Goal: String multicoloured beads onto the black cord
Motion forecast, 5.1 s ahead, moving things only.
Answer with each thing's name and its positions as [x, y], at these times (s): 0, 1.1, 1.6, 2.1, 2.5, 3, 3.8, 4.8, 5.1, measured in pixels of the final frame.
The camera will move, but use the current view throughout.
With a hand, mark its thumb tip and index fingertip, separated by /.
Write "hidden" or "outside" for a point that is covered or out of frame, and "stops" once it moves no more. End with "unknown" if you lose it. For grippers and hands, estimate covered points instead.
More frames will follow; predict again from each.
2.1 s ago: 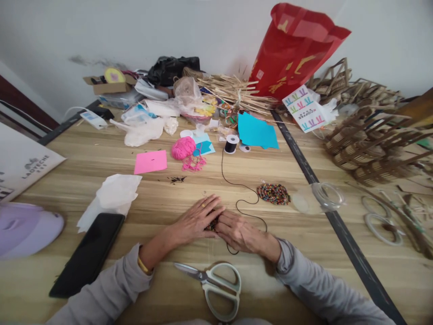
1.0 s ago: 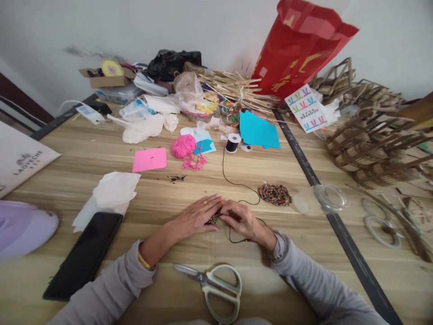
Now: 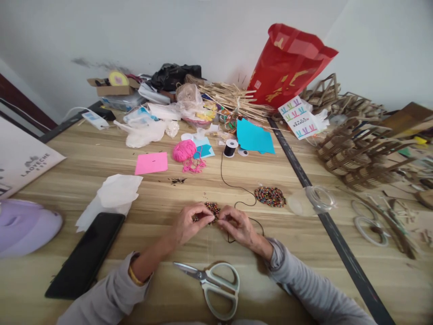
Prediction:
small bead: [214, 218] [214, 230] [213, 234] [214, 235] [215, 235] hidden hidden hidden hidden
left hand: [214, 216]/[212, 220] [213, 230]/[211, 235] [212, 235]/[211, 239] [212, 234]/[210, 240] [212, 234]/[210, 241] [204, 229]/[203, 233] [192, 221]/[191, 225] [191, 216]/[192, 220] [194, 217]/[194, 222]
right hand: [219, 221]/[220, 223] [214, 234]/[218, 232] [215, 241]/[217, 235] [214, 240]/[215, 237] [215, 237]/[214, 239] [213, 236]/[214, 239] [210, 242]/[211, 244] stops

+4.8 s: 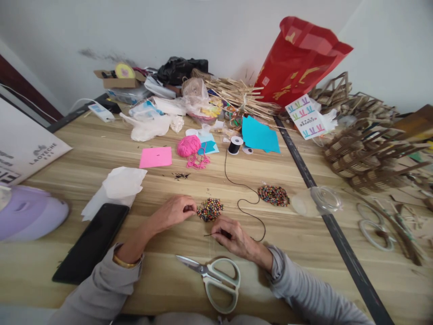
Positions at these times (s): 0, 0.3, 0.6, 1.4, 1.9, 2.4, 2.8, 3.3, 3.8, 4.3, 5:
small bead: hidden hidden [199, 215] [204, 220] [208, 229] [209, 231] stops
left hand: [194, 211]/[195, 215] [197, 212]/[197, 217] [198, 214]/[199, 219] [203, 222]/[203, 223] [208, 233]/[206, 231] [207, 234]/[207, 235] [207, 234]/[207, 234] [208, 236]/[207, 235] [209, 237]/[208, 235] [209, 236]/[208, 234] [211, 235]/[209, 231]

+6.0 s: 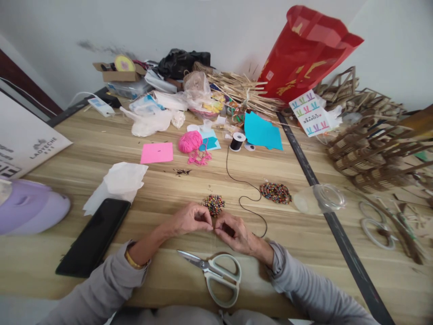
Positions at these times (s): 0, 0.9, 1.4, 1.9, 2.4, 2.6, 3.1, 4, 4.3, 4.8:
small pale bead: hidden hidden hidden hidden hidden hidden [199, 206] [205, 213] [211, 221] [211, 223]
left hand: [212, 230]/[209, 229] [214, 229]/[209, 227] [213, 228]/[211, 227] [209, 217]/[206, 215] [196, 205]/[197, 207] [195, 207]/[198, 209] [196, 207]/[199, 210] [205, 215]/[204, 214] [212, 226]/[210, 221] [213, 228]/[210, 221]
right hand: [216, 232]/[217, 233] [219, 234]/[220, 229] [216, 231]/[215, 231] [218, 230]/[216, 232] [216, 230]/[215, 233] [217, 229]/[214, 231] [217, 229]/[213, 227] [219, 223]/[220, 228] stops

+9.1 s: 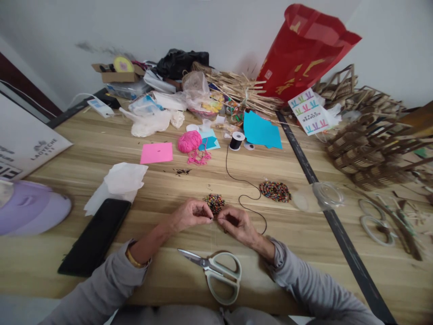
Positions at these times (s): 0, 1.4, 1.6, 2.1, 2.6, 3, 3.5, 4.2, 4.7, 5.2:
small pale bead: [212, 219] [214, 222] [214, 223] [215, 223] [215, 224] [215, 225] [216, 228] hidden hidden hidden
right hand: [218, 220]/[219, 225] [218, 226]/[219, 230] [219, 225]/[219, 230] [218, 226]/[218, 229] [216, 229]/[218, 229] [217, 228]/[216, 229] [216, 233]/[218, 229] [229, 214]/[227, 220] [217, 231]/[216, 225] [219, 227]/[217, 226]

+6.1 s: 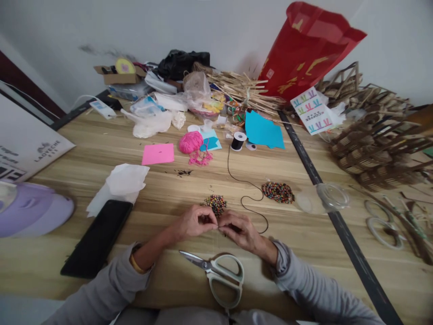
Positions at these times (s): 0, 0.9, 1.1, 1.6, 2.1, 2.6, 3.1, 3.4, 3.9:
small bead: hidden hidden hidden [201, 204] [208, 214] [211, 218] stops
left hand: [216, 227]/[215, 228] [202, 200]/[202, 203] [198, 205]/[201, 206] [198, 205]/[203, 206] [208, 215]/[207, 214] [212, 222]/[209, 219] stops
right hand: [221, 230]/[219, 232] [218, 216]/[215, 217] [215, 218]/[213, 217] [219, 215]/[217, 217] [222, 213]/[220, 213] [220, 218]/[218, 221] stops

